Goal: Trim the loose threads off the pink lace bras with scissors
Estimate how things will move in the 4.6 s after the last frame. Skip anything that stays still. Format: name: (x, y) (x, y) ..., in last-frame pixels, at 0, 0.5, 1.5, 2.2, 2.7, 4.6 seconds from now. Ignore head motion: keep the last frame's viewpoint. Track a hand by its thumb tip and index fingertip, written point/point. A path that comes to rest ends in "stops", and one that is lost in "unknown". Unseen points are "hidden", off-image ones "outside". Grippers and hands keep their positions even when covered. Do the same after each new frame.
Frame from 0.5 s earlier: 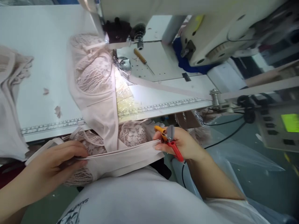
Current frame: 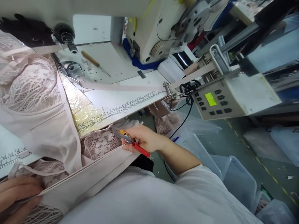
red and orange handled scissors: (131, 141) (124, 143) (130, 133) (126, 139) (126, 139) (235, 123)
pink lace bra: (70, 192) (109, 172) (113, 166) (104, 167) (103, 167) hidden
right hand: (122, 149)/(133, 144) (125, 149)/(133, 143) (122, 152)/(132, 135) (128, 146)/(132, 141) (122, 149)/(135, 141) (198, 120)/(208, 117)

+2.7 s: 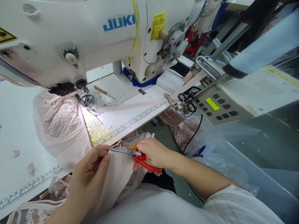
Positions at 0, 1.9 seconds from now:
red and orange handled scissors: (135, 154) (226, 131)
right hand: (133, 164)/(144, 155) (189, 131)/(200, 127)

